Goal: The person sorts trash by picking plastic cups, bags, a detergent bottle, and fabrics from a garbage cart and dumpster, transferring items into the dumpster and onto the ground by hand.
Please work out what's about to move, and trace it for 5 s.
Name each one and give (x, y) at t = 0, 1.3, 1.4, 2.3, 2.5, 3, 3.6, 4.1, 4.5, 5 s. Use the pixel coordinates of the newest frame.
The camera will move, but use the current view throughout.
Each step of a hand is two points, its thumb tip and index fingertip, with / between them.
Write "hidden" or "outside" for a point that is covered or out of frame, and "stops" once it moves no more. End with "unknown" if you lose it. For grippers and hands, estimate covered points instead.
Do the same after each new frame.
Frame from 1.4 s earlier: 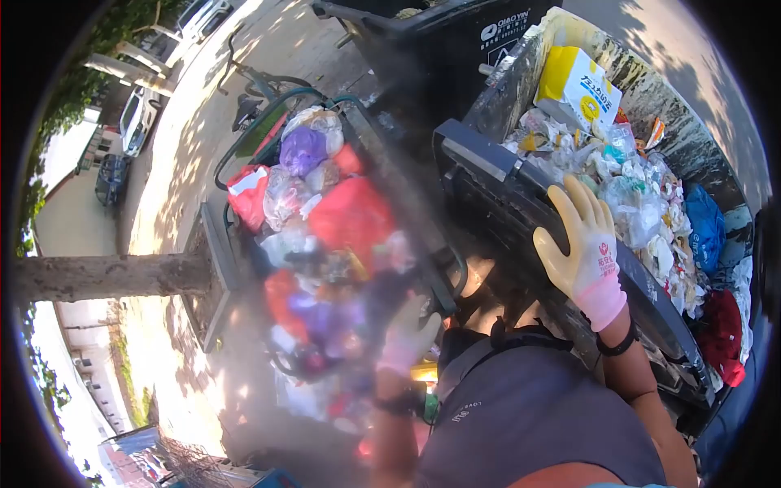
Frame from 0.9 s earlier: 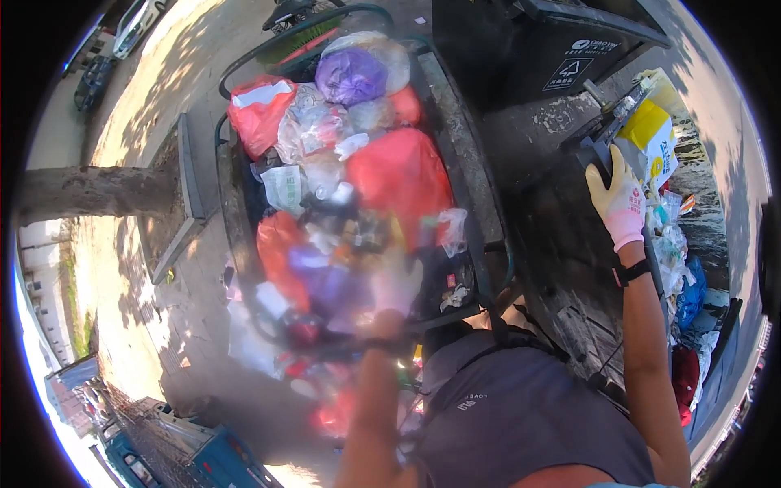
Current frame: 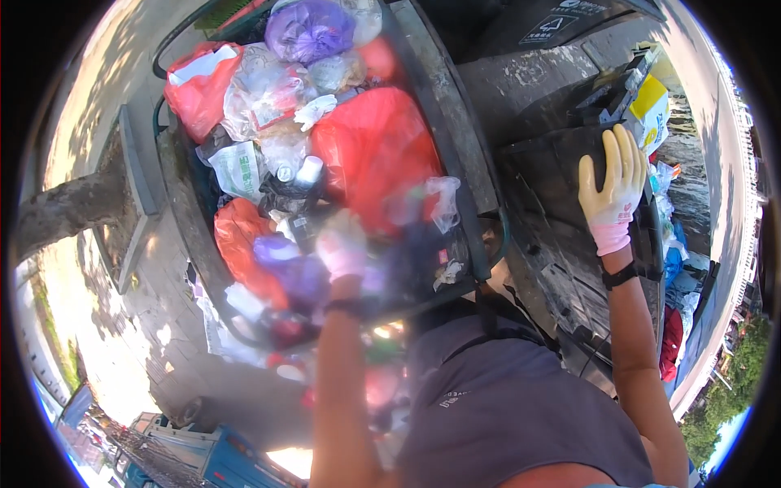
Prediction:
large red plastic bag: (376, 154) (376, 154) (376, 154) (373, 151) (374, 148) (397, 145) (448, 146) (416, 206) (403, 213) (393, 203)
clear plastic cup with pink film lid: hidden (423, 189) (419, 188) (441, 183) (457, 180) (496, 173) (551, 139) (514, 152) (506, 186) (560, 242)
red drinking straw: hidden hidden hidden (444, 180) (473, 171) (544, 152) (614, 127) (550, 140) (553, 162) (569, 195)
left hand: (355, 217)/(349, 214) (345, 202)/(349, 199) (370, 208)/(366, 209) (372, 215)/(379, 210) (388, 196)/(401, 190) (443, 148)/(448, 132) (496, 59)/(515, 15) (349, 247)/(359, 242) (391, 279)/(349, 274) (592, 264)/(572, 218)
right hand: (593, 156)/(608, 132) (430, 189)/(441, 184) (429, 186)/(437, 183) (463, 176)/(467, 181) (486, 175)/(490, 182) (534, 163)/(526, 173) (600, 134)/(581, 141) (547, 145)/(535, 147) (545, 174)/(533, 179) (621, 281)/(605, 203)

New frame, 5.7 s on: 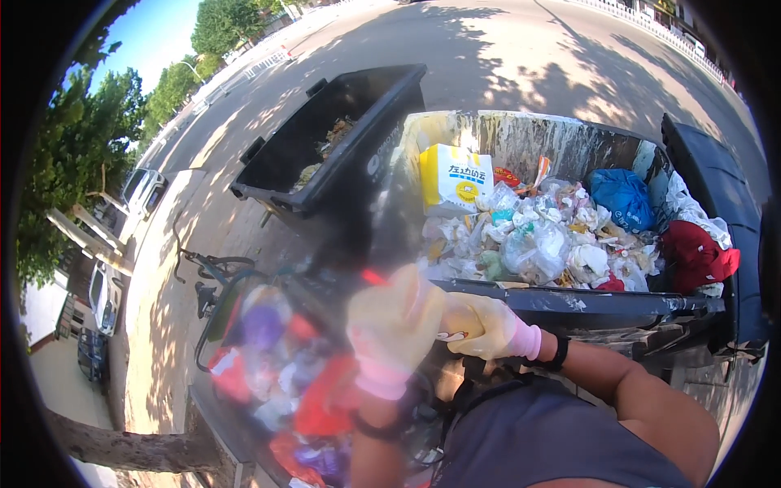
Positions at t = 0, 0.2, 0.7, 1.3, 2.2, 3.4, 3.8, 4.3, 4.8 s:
clear plastic cup with pink film lid: (427, 311) (445, 309) (461, 295) (455, 273) (569, 186) (548, 247) (459, 358) (439, 390) (411, 346)
red drinking straw: (375, 278) (377, 265) (426, 262) (417, 237) (535, 162) (560, 212) hidden hidden hidden
left hand: (427, 299)/(414, 271) (427, 273)/(418, 263) (424, 247)/(424, 247) (410, 233)/(386, 210) (401, 227)/(387, 220) (495, 307)/(472, 272) (399, 401)/(368, 368) (374, 417)/(349, 390) (361, 399)/(350, 374)
right hand: (454, 347)/(438, 305) (460, 341)/(447, 300) (484, 333)/(472, 274) (482, 308)/(480, 270) (593, 207)/(595, 186) (577, 271)/(572, 231) (477, 350)/(459, 309) (426, 382)/(418, 336) (437, 367)/(414, 321)

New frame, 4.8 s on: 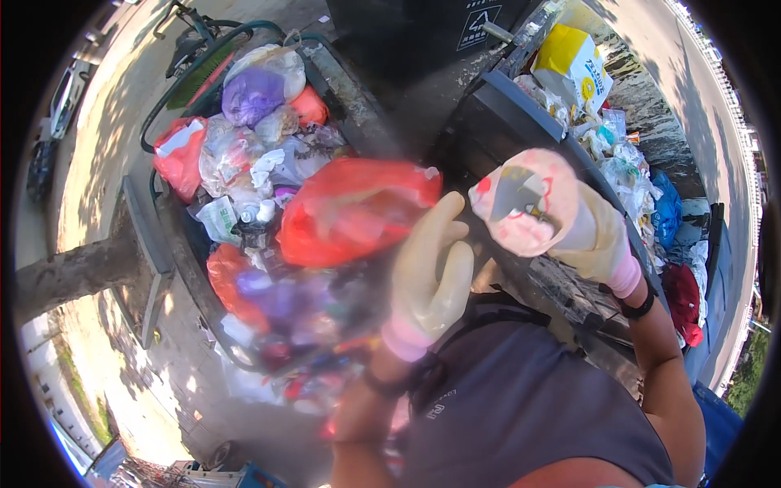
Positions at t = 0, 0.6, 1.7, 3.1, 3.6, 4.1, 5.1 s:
clear plastic cup with pink film lid: (537, 207) (636, 196) (596, 162) hidden hidden hidden hidden
clear plastic cup with pink film lid: hidden hidden (375, 237) (260, 278) (475, 223) (635, 231) (661, 168)
red drinking straw: hidden hidden (409, 245) (250, 272) (381, 218) (529, 187) (575, 110)
left hand: (456, 252)/(451, 205) (359, 192)/(361, 175) (361, 246)/(363, 206) (290, 289)/(251, 256) (471, 300)/(396, 177) (622, 222)/(629, 165) (654, 128)/(637, 139)
right hand: (555, 250)/(565, 183) (658, 231)/(652, 204) (582, 206)/(581, 184) (359, 276)/(354, 225) (497, 279)/(485, 205) (632, 271)/(625, 210) (665, 202)/(682, 171)

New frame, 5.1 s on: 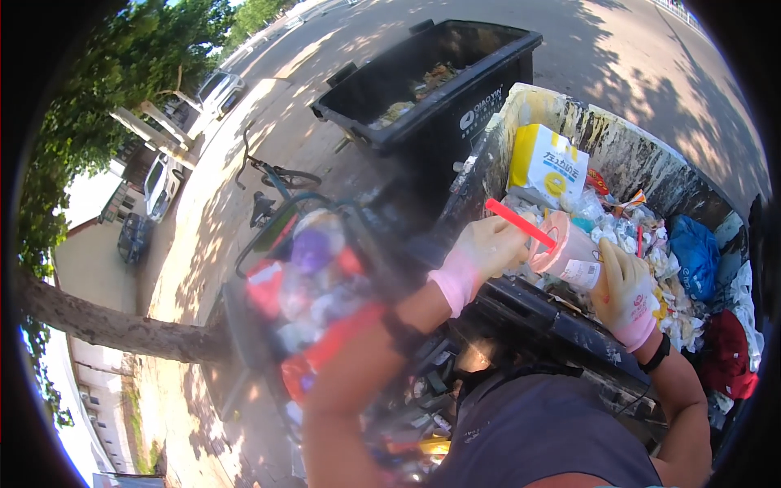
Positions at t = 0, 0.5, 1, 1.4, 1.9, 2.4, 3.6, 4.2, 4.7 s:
clear plastic cup with pink film lid: (570, 254) (664, 174) (691, 207) (663, 346) (664, 248) (601, 284) (585, 284) (572, 286) (592, 265)
red drinking straw: (520, 223) (614, 118) (557, 201) stops
left hand: (529, 225)/(531, 241) (556, 212)/(536, 190) (535, 275)/(528, 251) (536, 280)/(531, 257) (531, 268)/(524, 245) (574, 241)/(577, 236) (570, 236)/(570, 236) (554, 239)/(553, 229) (503, 198)/(515, 190)
right hand: (608, 279)/(604, 239) (665, 212)/(679, 173) (696, 247)/(700, 223) (682, 346)/(679, 325) (682, 276)/(689, 236) (636, 301)/(625, 275) (605, 308)/(604, 261) (603, 314)/(592, 268) (607, 302)/(622, 257)

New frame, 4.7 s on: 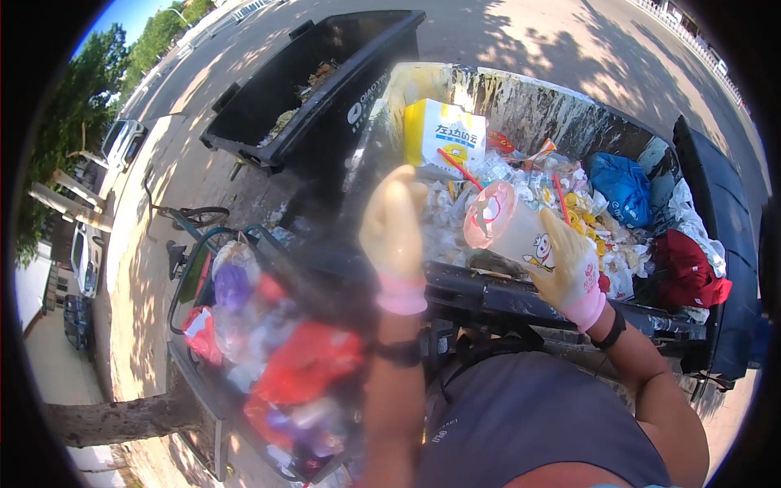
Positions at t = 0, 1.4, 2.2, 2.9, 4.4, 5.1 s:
clear plastic cup with pink film lid: hidden (293, 408) (306, 413) (303, 415) (320, 424) (311, 439)
clear plastic cup with pink film lid: (512, 228) (491, 258) (465, 241) (346, 391) (333, 411) (317, 426)
left hand: (392, 184)/(408, 171) (413, 182)/(444, 213) (291, 417)/(293, 413) (286, 424)/(287, 416) (305, 411)/(313, 393) (299, 437)/(302, 417)
right hand: (540, 261)/(544, 212) (508, 288)/(515, 233) (504, 264)/(501, 216) (377, 393)/(352, 368) (335, 387)/(341, 386) (323, 413)/(312, 401)

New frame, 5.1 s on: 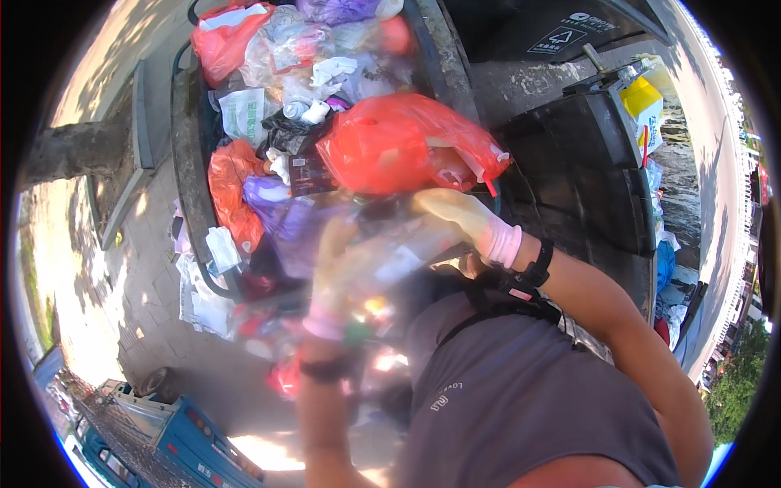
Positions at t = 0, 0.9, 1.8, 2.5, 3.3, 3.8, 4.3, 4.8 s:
large red plastic bag: (409, 145) (401, 143) (392, 146) (416, 140) stops
clear plastic cup with pink film lid: (372, 266) (306, 238) stops
clear plastic cup with pink film lid: (405, 250) (315, 215) stops
clear plastic cup with pink film lid: (450, 167) (450, 167) (469, 158) (543, 150) (687, 216) (685, 247) (657, 302) (712, 226)
red drinking straw: (492, 188) hidden hidden (539, 175) (669, 158) (668, 201) hidden hidden
left hand: (364, 256)/(345, 216) (453, 200)/(446, 180) (460, 155)/(448, 152) (508, 152)/(510, 137) (687, 209)/(705, 199) (647, 207)/(650, 186) (623, 212)/(624, 188) (555, 228)/(547, 202)
right hand: (437, 235)/(425, 207) (465, 188)/(460, 181) (494, 153)/(489, 143) (522, 198)/(537, 139) (644, 243)/(658, 190) (679, 262)/(683, 255) (658, 317)/(663, 312) (697, 240)/(705, 234)

